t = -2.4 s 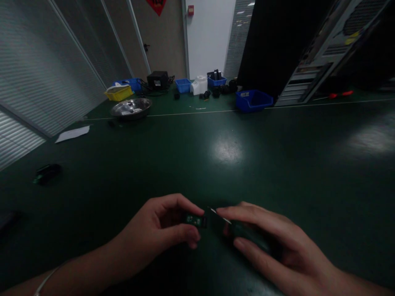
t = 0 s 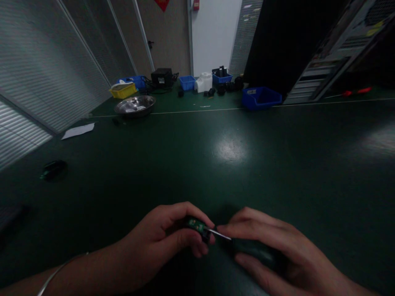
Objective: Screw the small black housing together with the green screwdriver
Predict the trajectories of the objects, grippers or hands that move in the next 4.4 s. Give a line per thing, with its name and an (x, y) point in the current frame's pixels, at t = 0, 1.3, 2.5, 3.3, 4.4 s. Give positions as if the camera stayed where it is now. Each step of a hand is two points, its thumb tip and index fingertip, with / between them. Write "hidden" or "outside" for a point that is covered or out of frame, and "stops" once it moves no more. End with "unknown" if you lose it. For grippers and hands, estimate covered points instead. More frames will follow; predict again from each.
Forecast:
small black housing: (196, 226) (199, 227) (200, 227) (196, 224) (197, 214)
left hand: (206, 235)/(215, 232) (205, 235)/(217, 233) (210, 235)/(217, 232) (205, 235)/(204, 222) (198, 224)/(205, 212)
right hand: (245, 255)/(218, 234) (228, 250)/(208, 226) (242, 256)/(220, 234) (244, 259)/(223, 238) (246, 256)/(228, 232)

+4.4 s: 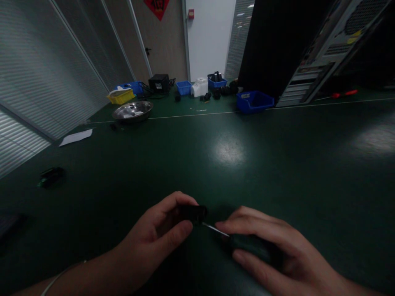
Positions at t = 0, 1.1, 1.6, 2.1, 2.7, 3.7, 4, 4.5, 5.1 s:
small black housing: (194, 213) (193, 219) (193, 222) stops
left hand: (195, 223)/(201, 211) (198, 219)/(206, 216) (196, 220)/(206, 223) (197, 219)/(209, 218) (198, 222)/(207, 220) (199, 225)/(206, 219) (197, 231)/(206, 221) (198, 227)/(208, 219) (198, 225)/(208, 222)
right hand: (240, 252)/(221, 227) (241, 249)/(215, 225) (224, 249)/(207, 228) (241, 259)/(213, 235) (243, 256)/(214, 231) (241, 256)/(212, 235) (244, 254)/(216, 231) (230, 252)/(207, 231) (227, 251)/(208, 233)

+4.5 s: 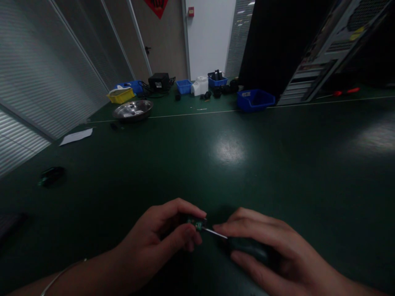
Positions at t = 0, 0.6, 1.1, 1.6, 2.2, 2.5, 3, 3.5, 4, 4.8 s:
small black housing: (194, 222) (194, 224) (195, 225) (194, 227) (196, 231) (196, 231) (196, 228) (197, 233) (199, 235) (201, 238)
small green circuit board: (196, 224) (196, 227) (197, 232) (196, 229) (196, 231) (196, 232) (196, 228) (197, 234) (199, 235) (202, 240)
left hand: (197, 227)/(207, 219) (196, 226)/(207, 222) (196, 232)/(207, 221) (198, 240)/(207, 222) (197, 232)/(210, 227) (195, 231)/(208, 228) (195, 228)/(207, 222) (198, 237)/(212, 228) (198, 234)/(211, 231) (202, 242)/(216, 234)
right hand: (229, 253)/(206, 232) (226, 251)/(207, 233) (213, 243)/(200, 228) (240, 257)/(214, 241) (241, 259)/(212, 243) (234, 256)/(211, 240) (217, 254)/(202, 237) (244, 260)/(215, 241) (242, 258)/(214, 248) (245, 264)/(215, 254)

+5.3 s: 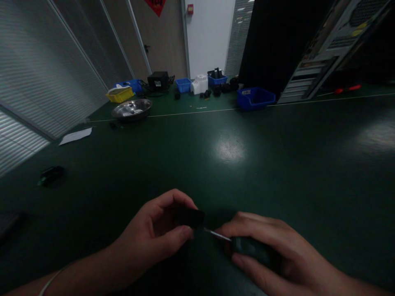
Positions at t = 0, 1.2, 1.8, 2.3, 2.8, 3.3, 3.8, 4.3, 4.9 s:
small black housing: (191, 217) (188, 212) (196, 221) (196, 227) (197, 233) (198, 233) (197, 230) (197, 236) (198, 238)
small green circuit board: hidden (183, 211) (196, 225) (197, 230) (199, 235) (198, 234) (198, 232) (199, 238) (200, 240)
left hand: (194, 230)/(195, 213) (189, 212)/(197, 208) (196, 225)/(203, 230) (193, 225)/(209, 219) (196, 230)/(213, 226) (195, 227)/(212, 228) (196, 225)/(213, 220) (193, 237)/(214, 233) (197, 230)/(214, 234)
right hand: (241, 260)/(216, 249) (244, 266)/(216, 252) (241, 258)/(214, 240) (243, 260)/(215, 249) (246, 261)/(215, 253) (245, 260)/(215, 246) (245, 260)/(216, 249) (244, 257)/(210, 243) (248, 266)/(215, 254)

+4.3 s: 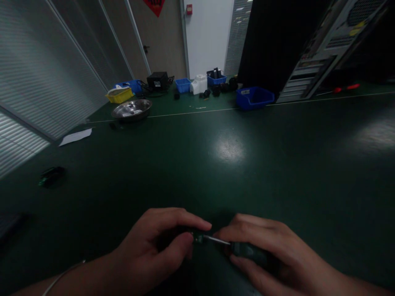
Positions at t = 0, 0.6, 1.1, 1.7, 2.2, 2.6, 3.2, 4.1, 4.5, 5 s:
small black housing: (196, 237) (197, 238) (201, 246) (196, 234) (198, 238) (198, 236) (198, 237) (198, 236) (200, 236) (188, 213)
small green circuit board: (197, 238) (198, 240) (201, 246) (197, 235) (200, 239) (200, 238) (198, 238) (200, 237) (201, 238) (198, 235)
left hand: (192, 238)/(213, 233) (196, 231)/(212, 234) (199, 235)/(216, 240) (195, 229)/(210, 230) (196, 234)/(214, 234) (197, 231)/(212, 230) (195, 230)/(211, 233) (198, 229)/(214, 228) (201, 233)/(216, 235) (191, 216)/(194, 212)
right hand: (242, 257)/(209, 243) (246, 265)/(213, 254) (245, 265)/(213, 254) (244, 262)/(212, 251) (247, 259)/(213, 245) (244, 262)/(212, 253) (243, 258)/(212, 253) (229, 260)/(205, 242) (236, 259)/(206, 244) (246, 261)/(217, 250)

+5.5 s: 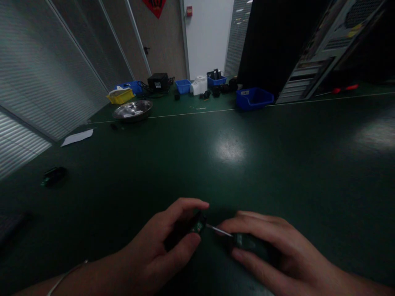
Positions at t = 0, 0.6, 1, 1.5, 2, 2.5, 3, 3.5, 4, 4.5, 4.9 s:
green-handled screwdriver: (243, 241) (244, 241) (244, 244) (247, 233) (246, 232) (245, 272) (243, 287) (253, 243) (249, 253) (258, 243) (258, 255)
small black housing: (196, 224) (197, 229) (200, 235) (201, 233) (207, 243) (196, 213) (201, 222) (202, 222) (198, 218) (210, 228) (218, 250)
small green circuit board: (197, 227) (200, 230) (203, 236) (205, 243) (207, 251) (207, 251) (214, 252) (219, 253) (225, 256) (233, 248) (227, 264)
left hand: (198, 235)/(209, 207) (196, 233)/(217, 216) (198, 231)/(220, 231) (196, 257)/(224, 247) (188, 246)/(223, 235) (192, 215)/(207, 207) (202, 220)/(204, 223) (205, 232)/(211, 213) (206, 228)/(207, 213) (209, 237)/(214, 219) (225, 254)/(206, 252)
right hand: (238, 252)/(215, 241) (236, 250)/(215, 240) (234, 255)/(210, 246) (235, 243)/(228, 225) (234, 242)/(225, 223) (214, 252)/(207, 247) (233, 280)/(220, 295) (240, 244)/(226, 243) (238, 255)/(225, 260) (245, 247)/(232, 246) (237, 255)/(230, 256)

